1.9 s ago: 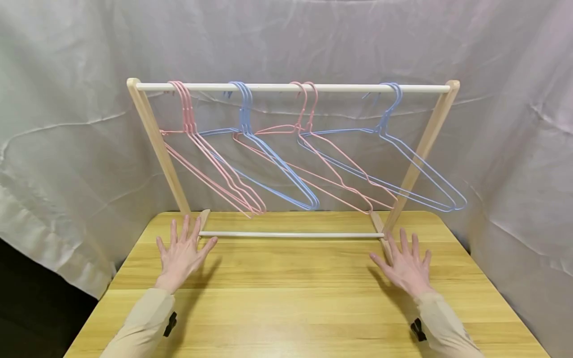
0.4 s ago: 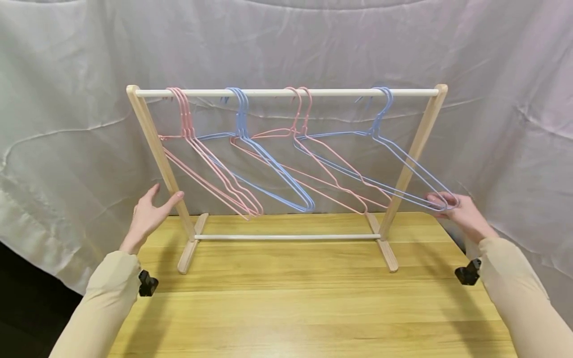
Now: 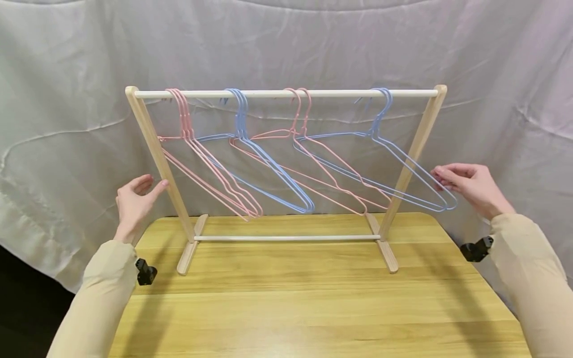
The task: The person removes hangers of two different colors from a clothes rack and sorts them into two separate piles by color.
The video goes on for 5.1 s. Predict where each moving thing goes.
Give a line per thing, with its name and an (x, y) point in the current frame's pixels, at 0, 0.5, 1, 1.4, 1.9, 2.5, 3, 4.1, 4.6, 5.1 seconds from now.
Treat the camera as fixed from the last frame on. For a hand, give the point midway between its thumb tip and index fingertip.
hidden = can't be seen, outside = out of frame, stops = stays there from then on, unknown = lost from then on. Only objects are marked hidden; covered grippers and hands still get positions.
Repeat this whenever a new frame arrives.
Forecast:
blue wire hanger: (380, 161) (380, 161) (379, 161) (379, 161) (385, 156) (397, 147) (407, 149) (423, 181) (435, 195) (444, 201)
left hand: (161, 178) (168, 170) stops
right hand: (435, 173) (416, 158) (407, 162) (407, 161) (413, 158) (428, 150) (438, 155) (453, 200) (461, 219) (467, 234)

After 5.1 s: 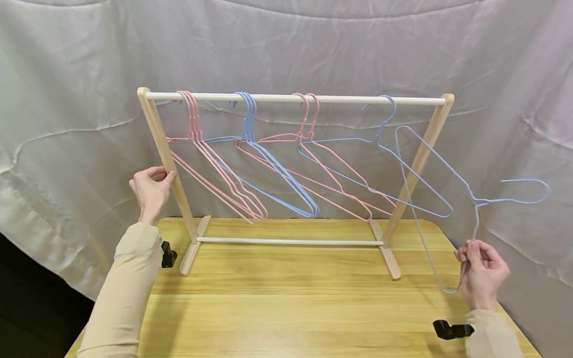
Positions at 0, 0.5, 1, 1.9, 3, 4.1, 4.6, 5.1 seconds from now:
blue wire hanger: (449, 209) (474, 213) (467, 232) (439, 258) (429, 264) (428, 270) (428, 275) (428, 275)
right hand: (472, 242) (489, 252) (486, 262) (461, 274) (449, 279) (450, 289) (460, 252) (424, 173)

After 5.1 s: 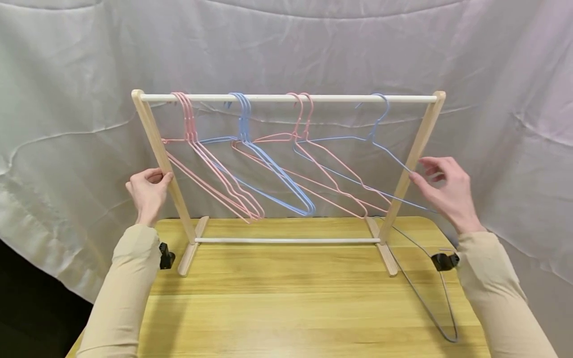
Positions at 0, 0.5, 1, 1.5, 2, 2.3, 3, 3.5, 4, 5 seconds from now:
blue wire hanger: (372, 165) (372, 165) (374, 162) (382, 158) (395, 163) (405, 171) (425, 192) (441, 200) (467, 201) (455, 233)
right hand: (418, 170) (401, 171) (405, 168) (410, 168) (422, 177) (432, 188) (451, 218) (463, 231) (478, 241) (473, 257)

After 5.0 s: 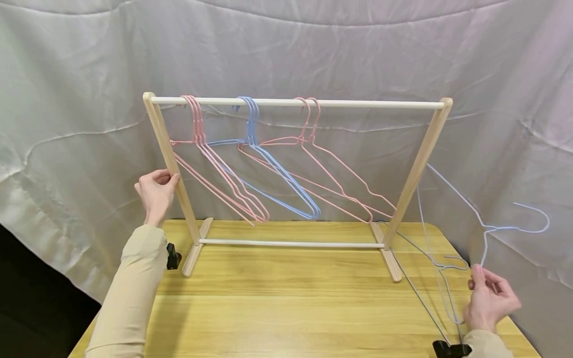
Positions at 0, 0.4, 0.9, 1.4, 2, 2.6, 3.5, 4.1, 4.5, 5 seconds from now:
blue wire hanger: (461, 240) (449, 253) (439, 262) (434, 265) (431, 269) (430, 272) stops
right hand: (479, 264) (468, 271) (459, 278) (452, 283) (448, 281) (451, 293) (431, 222) (365, 179) (354, 178) (354, 177)

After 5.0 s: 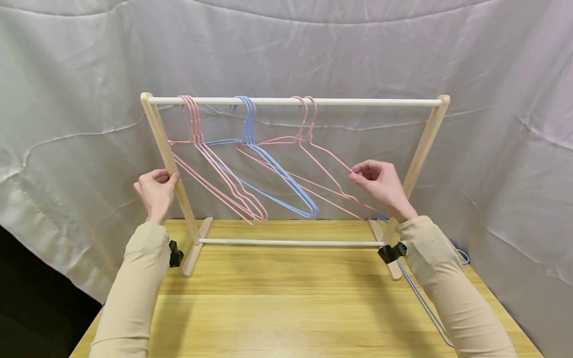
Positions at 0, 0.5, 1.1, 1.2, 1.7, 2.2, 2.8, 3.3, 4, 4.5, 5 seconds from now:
pink wire hanger: (315, 166) (319, 161) (333, 155) (335, 155) (339, 172) (333, 201) (315, 237) (298, 264) (290, 277) (282, 296) (282, 295)
right hand: (352, 175) (357, 172) (373, 171) (375, 172) (380, 188) (373, 215) (355, 244) (339, 268) (332, 282) (327, 290) (324, 292)

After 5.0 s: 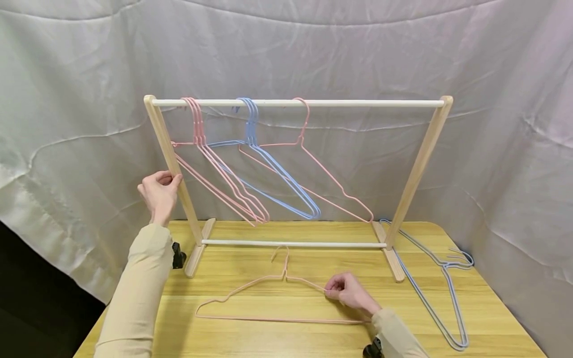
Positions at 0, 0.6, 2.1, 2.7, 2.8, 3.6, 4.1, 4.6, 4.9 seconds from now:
pink wire hanger: (304, 169) (304, 169) (304, 169) (302, 169) (302, 169) (304, 166) (306, 166) (311, 175) (313, 187)
right hand: (327, 293) (326, 296) (344, 181) (332, 181) (332, 181) (334, 179) (338, 182) (343, 192) (344, 201)

